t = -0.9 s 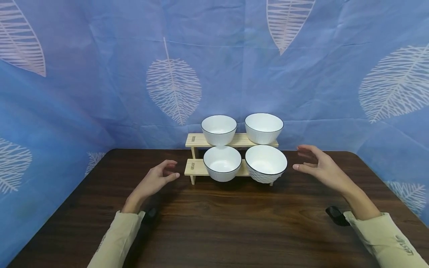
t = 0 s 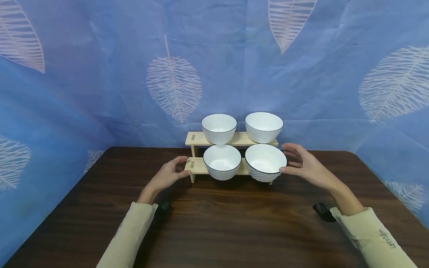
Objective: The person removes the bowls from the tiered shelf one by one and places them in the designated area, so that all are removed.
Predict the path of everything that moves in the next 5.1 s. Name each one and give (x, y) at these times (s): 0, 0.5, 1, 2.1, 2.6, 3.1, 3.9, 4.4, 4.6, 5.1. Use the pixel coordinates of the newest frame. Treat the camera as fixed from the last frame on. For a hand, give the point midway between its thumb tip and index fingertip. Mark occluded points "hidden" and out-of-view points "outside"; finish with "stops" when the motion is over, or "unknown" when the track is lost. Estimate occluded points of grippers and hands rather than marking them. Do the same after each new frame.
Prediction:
white bowl with diamond pattern: (265, 162) (265, 162) (265, 162) (267, 165) (266, 170) (264, 176) (247, 189) (234, 195) (229, 197) (221, 201)
right hand: (287, 156) (282, 158) (278, 157) (278, 162) (277, 167) (275, 173) (259, 186) (245, 191) (240, 193) (233, 195)

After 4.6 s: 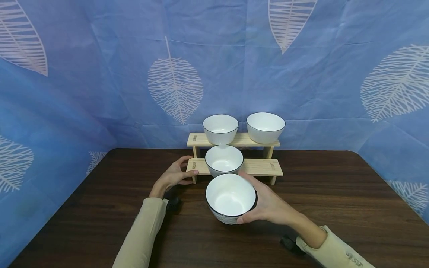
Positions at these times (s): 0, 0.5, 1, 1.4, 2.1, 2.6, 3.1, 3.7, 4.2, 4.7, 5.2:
white bowl with diamond pattern: (231, 198) (223, 201) (216, 203) (212, 206) (200, 206) (195, 205) stops
right hand: (242, 193) (235, 196) (229, 197) (224, 200) (213, 203) (233, 193) (246, 181) (249, 164) (243, 164) (240, 163) (237, 160)

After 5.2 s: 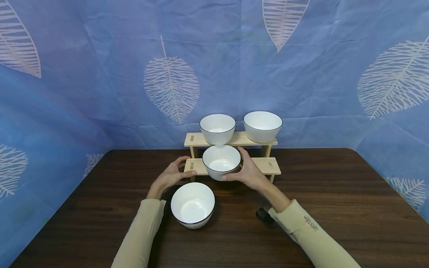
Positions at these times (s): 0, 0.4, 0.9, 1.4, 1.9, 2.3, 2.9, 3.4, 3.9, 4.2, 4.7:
white bowl with dark rim: (221, 162) (221, 162) (221, 163) (225, 165) (231, 167) (233, 169) (236, 173) (237, 176) (240, 182) (240, 186) (240, 189)
right hand: (234, 160) (231, 158) (231, 159) (236, 161) (242, 163) (244, 165) (248, 170) (249, 173) (250, 179) (251, 182) (251, 186)

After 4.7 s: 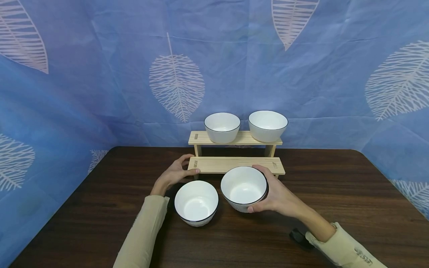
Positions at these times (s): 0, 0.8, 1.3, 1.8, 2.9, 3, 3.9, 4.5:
white bowl with dark rim: (244, 188) (243, 196) (242, 201) stops
right hand: (256, 185) (253, 193) (255, 196) (255, 200) (279, 154) (281, 151) (292, 133) (287, 130)

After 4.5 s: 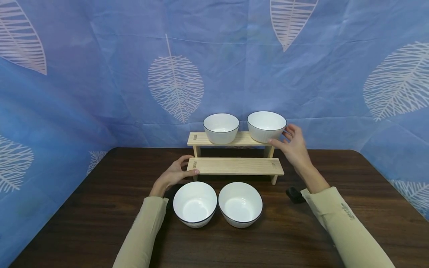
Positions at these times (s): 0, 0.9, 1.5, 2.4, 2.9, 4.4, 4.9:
larger white ribbed bowl: (267, 127) (267, 127) (267, 126) (273, 128) (276, 132) (284, 151) (285, 159)
right hand: (286, 131) (280, 125) (281, 123) (283, 124) (289, 128) (297, 148) (298, 156)

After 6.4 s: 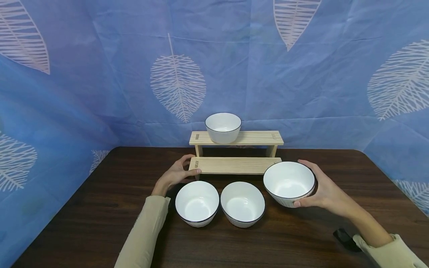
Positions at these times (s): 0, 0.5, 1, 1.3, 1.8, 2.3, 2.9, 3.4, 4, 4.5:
larger white ribbed bowl: (289, 184) (287, 192) (287, 197) (291, 199) (290, 205) stops
right hand: (302, 180) (300, 186) (299, 190) (303, 193) (303, 200) (301, 179) (293, 153) (285, 137) (272, 126) (261, 124)

